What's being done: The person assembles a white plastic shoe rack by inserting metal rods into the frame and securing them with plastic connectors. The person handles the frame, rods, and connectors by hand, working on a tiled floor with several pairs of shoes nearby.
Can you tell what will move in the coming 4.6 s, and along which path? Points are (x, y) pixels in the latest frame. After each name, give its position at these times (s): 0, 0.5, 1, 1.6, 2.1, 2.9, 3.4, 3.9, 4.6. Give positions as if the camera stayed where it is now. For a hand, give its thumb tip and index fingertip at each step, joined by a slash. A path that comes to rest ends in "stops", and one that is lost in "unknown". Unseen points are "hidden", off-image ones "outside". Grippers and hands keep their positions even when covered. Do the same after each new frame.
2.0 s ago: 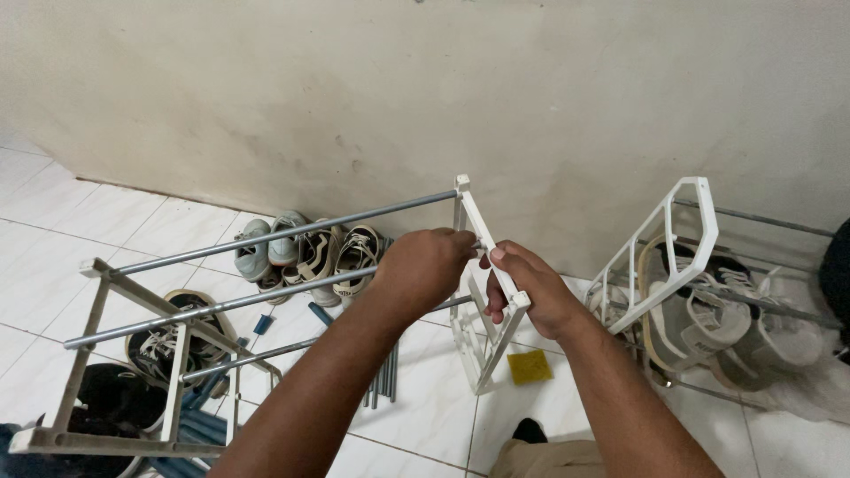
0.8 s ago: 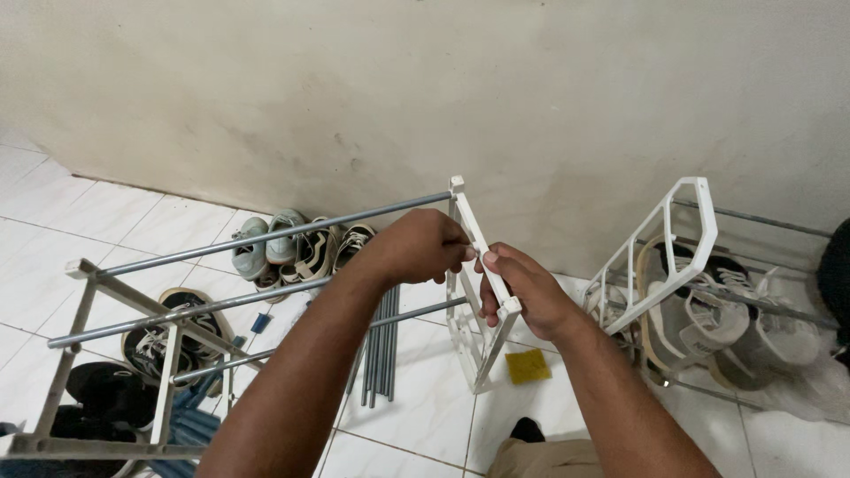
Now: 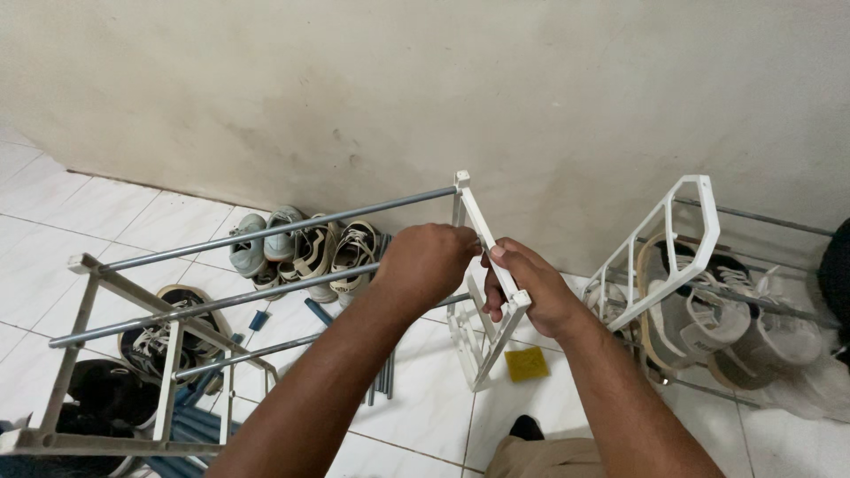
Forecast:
white plastic shoe rack frame: (300, 343) (289, 345) (303, 339) (287, 347) (301, 343) (290, 344) (297, 342) (292, 343) (330, 325)
gray metal rod: (266, 293) (259, 292) (266, 289) (261, 296) (266, 293) (255, 300) (269, 286) (237, 274) (388, 373)
left hand: (465, 255)/(468, 253) (474, 251)/(465, 262) (459, 256)/(467, 248) (470, 250)/(466, 248) (470, 260)/(465, 243) (468, 251)/(460, 262) (470, 253)/(468, 245) (450, 260)/(447, 257) (520, 406)/(550, 389)
right hand: (500, 248)/(486, 266) (491, 254)/(481, 271) (497, 250)/(487, 268) (493, 251)/(482, 269) (499, 246)/(488, 264) (492, 255)/(480, 272) (499, 249)/(491, 267) (501, 245)/(490, 262) (593, 273)/(591, 260)

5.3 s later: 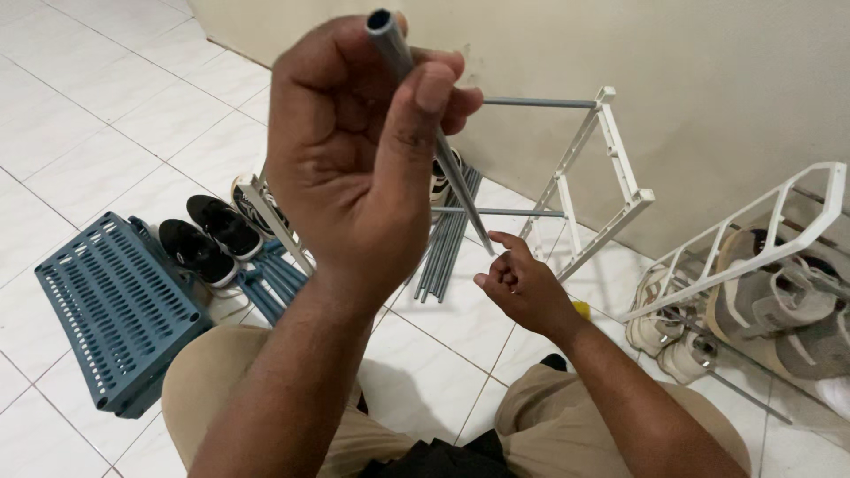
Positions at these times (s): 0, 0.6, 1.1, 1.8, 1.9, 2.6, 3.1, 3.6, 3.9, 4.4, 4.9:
white plastic shoe rack frame: (458, 210) (458, 210) (458, 210) (458, 210) (458, 210) (458, 210) (458, 210) (458, 210) (458, 210) (441, 222) (437, 239)
gray metal rod: (449, 166) (456, 246) (479, 261) (458, 244) (454, 253) (462, 250) (464, 246) hidden hidden hidden hidden
gray metal rod: (489, 101) (489, 101) (489, 101) (489, 101) (489, 101) (489, 101) (489, 101) (489, 101) (489, 101) (439, 110) (460, 134)
left hand: (429, 97)/(399, 63) (437, 195)/(430, 176) (463, 329)/(481, 326) (428, 302)/(428, 278) (426, 300)/(423, 278) (420, 295)/(415, 277) (417, 297)/(412, 281) (417, 273)/(423, 255) (279, 142)/(294, 138) (305, 164)/(311, 152) (317, 178)/(303, 138)
right hand: (481, 280)/(491, 241) (474, 310)/(481, 294) (482, 290)/(465, 295) (447, 279)/(448, 285) (446, 280)/(446, 283) (447, 277)/(457, 274) (448, 281)/(455, 273) (420, 275)/(422, 264) (404, 278)/(401, 265) (348, 150)/(347, 117) (314, 147)/(323, 144)

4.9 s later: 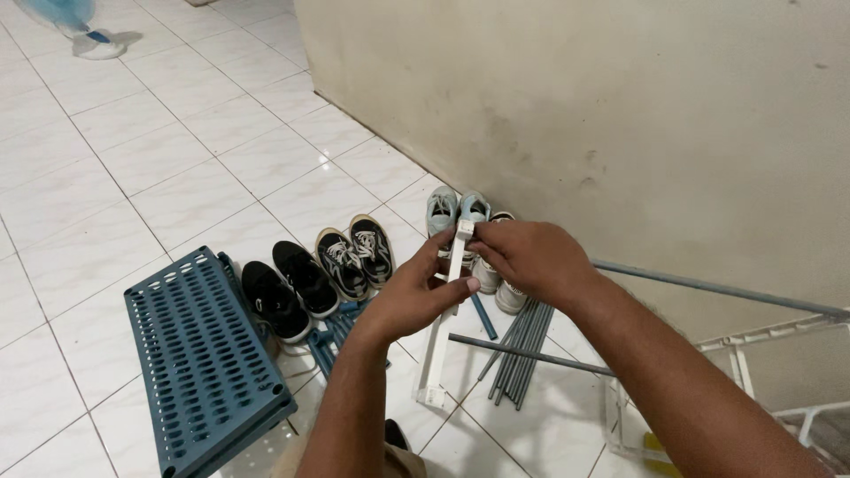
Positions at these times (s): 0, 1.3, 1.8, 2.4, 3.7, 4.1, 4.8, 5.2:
white plastic shoe rack frame: (571, 362) (570, 347) (574, 349) (578, 354) (584, 347) (584, 348) (581, 347) (574, 344)
gray metal rod: (657, 276) (664, 292) (668, 295) (671, 303) (660, 287) stops
left hand: (474, 283)/(454, 229) (465, 255)/(479, 249) (462, 253)/(476, 245) (463, 258)/(475, 254) (465, 259)/(477, 256) (463, 258)/(477, 257) (455, 254)/(471, 252) (456, 254)/(470, 251)
right hand: (473, 247)/(479, 242) (471, 264)/(476, 252) (473, 267)/(484, 263) (478, 266)/(491, 280) (467, 274)/(487, 276) (465, 275)/(489, 279) (478, 269)/(492, 268) (478, 272)/(486, 259)

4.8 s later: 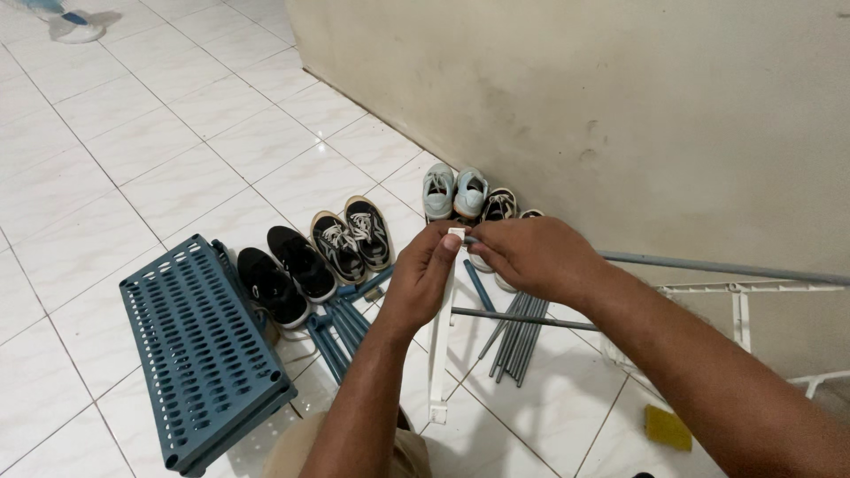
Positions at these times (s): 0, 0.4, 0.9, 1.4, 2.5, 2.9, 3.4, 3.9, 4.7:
white plastic shoe rack frame: (584, 325) (577, 322) (585, 326) (577, 324) (584, 323) (577, 321) (577, 322) (574, 321) (581, 305)
gray metal rod: (664, 262) (663, 257) (668, 259) (665, 257) (666, 254) (664, 249) (663, 250) (658, 252) (647, 217)
left hand: (451, 236)/(467, 233) (452, 236)/(467, 232) (449, 235)/(467, 234) (451, 235)/(466, 233) (451, 236)/(468, 232) (451, 234)/(469, 233) (443, 231)/(465, 230) (449, 231)/(467, 229) (470, 248)/(443, 202)
right hand: (475, 250)/(489, 248) (475, 253)/(483, 240) (471, 249)/(482, 252) (475, 252)/(486, 241) (479, 251)/(496, 243) (475, 248)/(498, 245) (480, 246)/(502, 244) (479, 257)/(502, 255) (486, 227)/(478, 181)

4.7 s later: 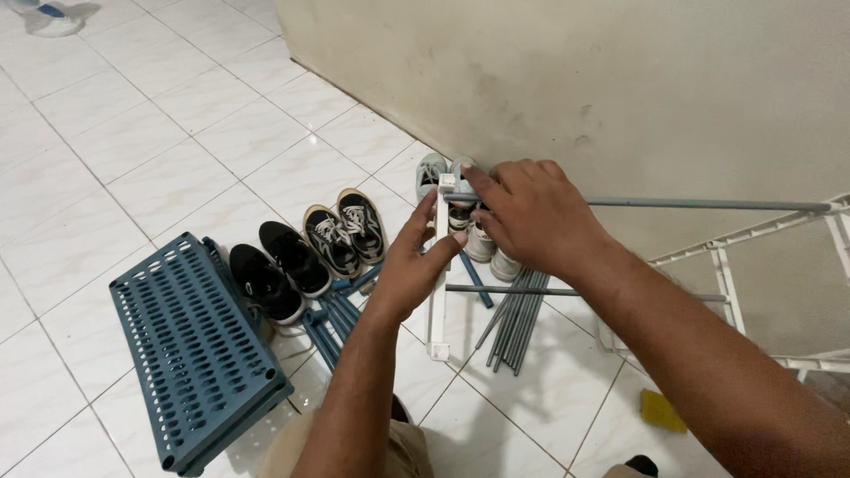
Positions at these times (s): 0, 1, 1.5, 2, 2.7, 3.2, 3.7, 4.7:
white plastic shoe rack frame: (571, 292) (650, 322) (666, 340) (672, 353) (660, 353) (660, 350) (665, 349) (667, 339)
gray metal rod: (635, 202) (635, 230) (573, 239) (563, 254) (563, 257) (558, 257) (558, 259) (565, 236)
left hand: (460, 237)/(432, 192) (534, 223)/(472, 152) (768, 294)/(778, 244) (770, 288)/(786, 275) (792, 279)/(779, 273) (778, 286)/(776, 277) (771, 285)/(781, 275) (795, 280)/(773, 273)
right hand: (475, 216)/(467, 170) (790, 309)/(782, 287) (785, 329)/(763, 296) (813, 305)/(789, 280) (807, 295)/(779, 268) (808, 293)/(778, 268) (812, 291)/(779, 268) (814, 288)/(784, 277)

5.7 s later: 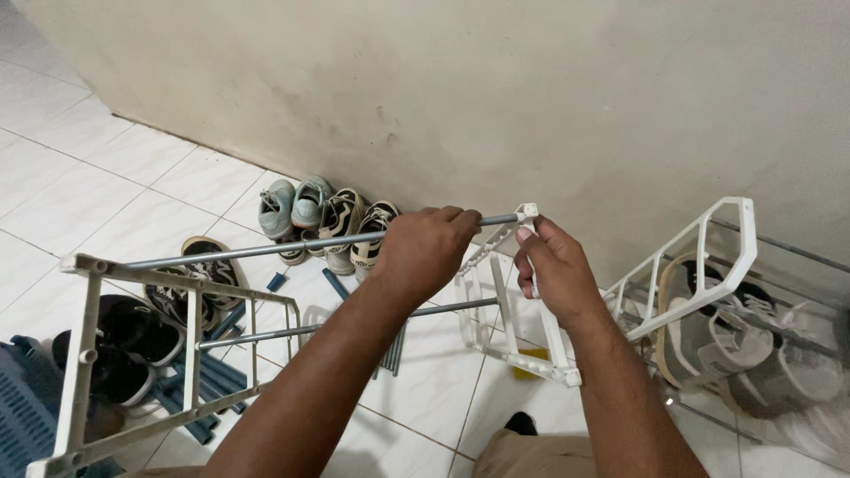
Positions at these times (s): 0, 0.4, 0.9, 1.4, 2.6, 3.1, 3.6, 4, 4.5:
white plastic shoe rack frame: (325, 328) (340, 325) (343, 321) (366, 280) (355, 248) stops
gray metal rod: (323, 242) (324, 248) (391, 192) (373, 200) (283, 265) (312, 307) (387, 340) (417, 360) (407, 324)
left hand: (469, 236)/(470, 227) (466, 228)/(462, 229) (506, 197)/(510, 180) (420, 195)/(418, 176) (261, 273)/(238, 258) (304, 313)/(288, 298) (391, 398)/(408, 390) (321, 322)/(315, 288) (307, 321)/(300, 294)
right hand: (521, 232)/(512, 237) (524, 230)/(512, 228) (533, 228)/(527, 211) (544, 200)/(537, 200) (571, 196)/(578, 185) (488, 252)/(509, 236) (385, 330)/(387, 347) (407, 353)/(412, 360) (398, 320)/(409, 325)

